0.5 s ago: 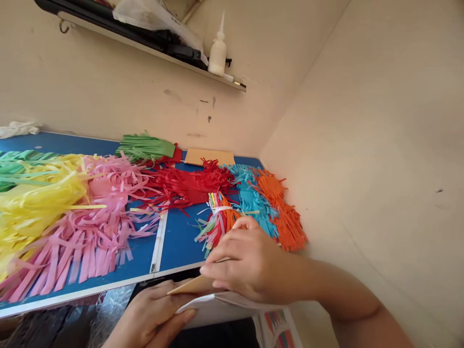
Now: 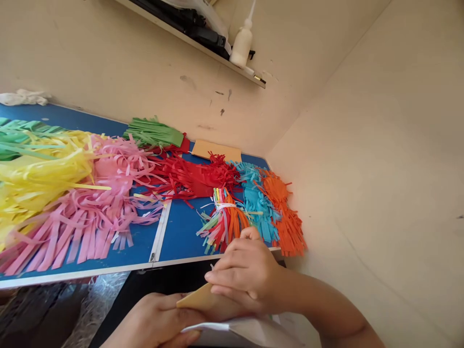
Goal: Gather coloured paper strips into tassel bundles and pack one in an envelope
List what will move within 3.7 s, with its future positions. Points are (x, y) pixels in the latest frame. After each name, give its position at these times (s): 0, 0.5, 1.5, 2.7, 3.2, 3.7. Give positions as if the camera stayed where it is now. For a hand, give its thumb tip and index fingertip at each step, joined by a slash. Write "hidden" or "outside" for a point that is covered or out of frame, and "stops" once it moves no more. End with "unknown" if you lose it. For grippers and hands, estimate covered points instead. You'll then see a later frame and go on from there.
tan paper envelope: (203, 300) (197, 291) (221, 224) (214, 252) (163, 208) (127, 178)
white printed tassel package: (239, 333) (227, 326) (219, 257) (218, 279) (179, 261) (167, 217)
right hand: (210, 291)/(206, 283) (218, 289)/(209, 287) (197, 267)/(197, 266) (232, 265)/(246, 250) (243, 254)/(234, 243) (180, 273)/(169, 261)

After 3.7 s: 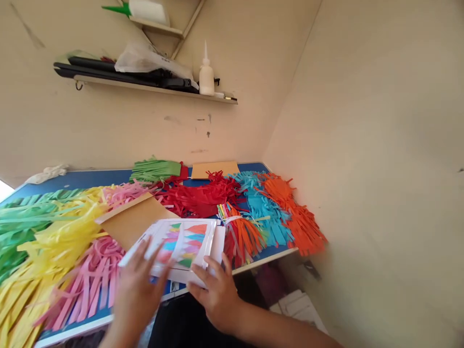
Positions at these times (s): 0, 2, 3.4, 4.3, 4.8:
multicoloured tassel bundle: (239, 235) (245, 255) (214, 288) (218, 294) (218, 295)
right hand: (200, 300)/(186, 290) (225, 261)/(229, 244) (214, 253)/(218, 253) (225, 259)/(226, 254) (227, 252)/(226, 257)

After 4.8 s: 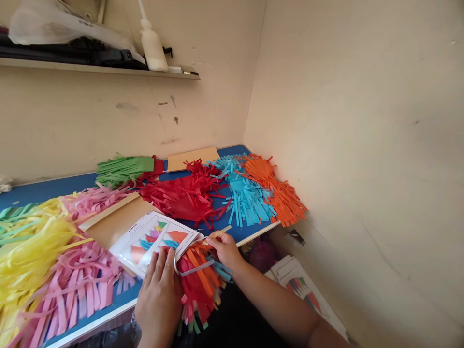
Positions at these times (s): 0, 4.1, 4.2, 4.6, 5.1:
white printed tassel package: (157, 247) (192, 274) (190, 275) (188, 273) (186, 266)
left hand: (174, 270)/(173, 247) (176, 281)/(177, 277) unknown
right hand: (208, 238)/(208, 242) (207, 253)/(206, 251) (209, 253)/(206, 251) (208, 247)/(207, 230) (204, 237)/(201, 237)

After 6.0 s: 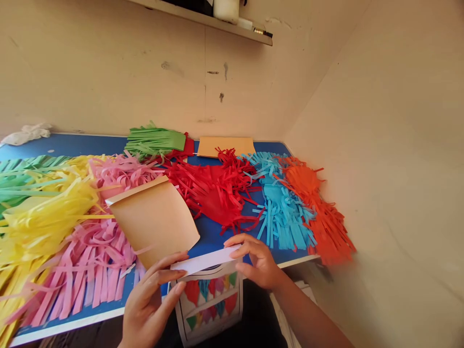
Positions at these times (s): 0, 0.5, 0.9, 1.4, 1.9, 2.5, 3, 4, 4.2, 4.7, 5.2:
tan paper envelope: (154, 218) (154, 218) (154, 218) (154, 218) (154, 218) (154, 218) (154, 218) (154, 218) (154, 218) (154, 218) (162, 233)
white printed tassel package: (210, 295) (208, 297) (201, 309) (184, 334) (208, 344) (241, 332) (244, 331) (251, 343) (238, 333) (198, 323) (175, 297)
left hand: (180, 278)/(182, 276) (185, 276)/(186, 264) (188, 290)/(189, 274) (180, 298)/(186, 278) (207, 294)/(194, 280) (224, 282)/(227, 257) (228, 288)/(236, 265) (223, 316)/(231, 290) (199, 311)/(214, 292) (186, 296)/(195, 290) (130, 277)/(141, 252)
right hand: (234, 262)/(231, 261) (227, 256)/(223, 254) (211, 273)/(206, 270) (185, 297)/(195, 291) (209, 289)/(209, 284) (229, 297)/(229, 266) (230, 289)/(230, 260) (234, 292)/(226, 282) (239, 285)/(231, 281) (176, 208)/(178, 207) (149, 195)/(141, 195)

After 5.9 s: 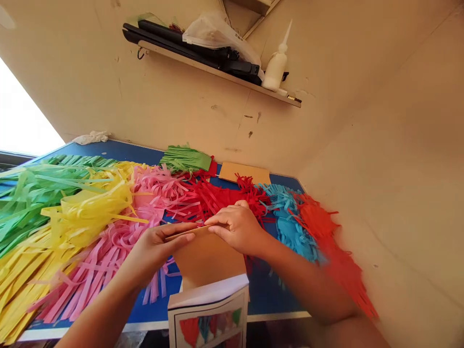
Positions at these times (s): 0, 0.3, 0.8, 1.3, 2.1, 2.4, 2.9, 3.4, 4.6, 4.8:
tan paper envelope: (209, 259) (208, 260) (208, 258) (212, 264) (225, 260) (244, 205) (205, 185) stops
white printed tassel package: (209, 321) (209, 321) (209, 321) (209, 321) (209, 321) (209, 321) (224, 327) outside outside outside
left hand: (197, 234)/(197, 230) (201, 231)/(203, 235) (202, 231)/(205, 233) (206, 237)/(210, 240) (214, 234)/(211, 242) (188, 257)/(193, 239) (203, 306)/(213, 290) outside outside outside
right hand: (207, 228)/(204, 227) (207, 229)/(203, 225) (210, 229)/(211, 224) (211, 234)/(212, 233) (240, 233)/(246, 195) (284, 186)/(304, 176) (243, 207)/(267, 181) outside/(312, 280) outside outside

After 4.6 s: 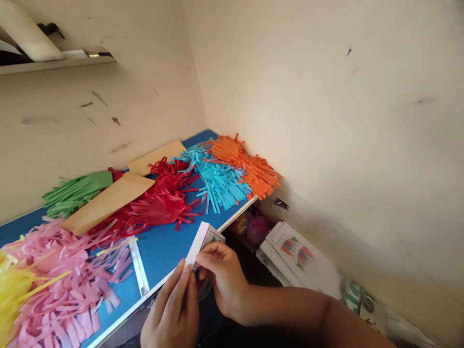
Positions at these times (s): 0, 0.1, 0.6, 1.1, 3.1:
white printed tassel package: (202, 256) (202, 256) (200, 259) (198, 261) outside
left hand: (190, 277)/(189, 265) (190, 278)/(188, 266) (188, 280)/(188, 262) (185, 281)/(188, 260) outside
right hand: (195, 257)/(201, 258) (195, 258)/(202, 258) (192, 263)/(200, 262) (191, 265)/(199, 260) (184, 288)/(184, 292)

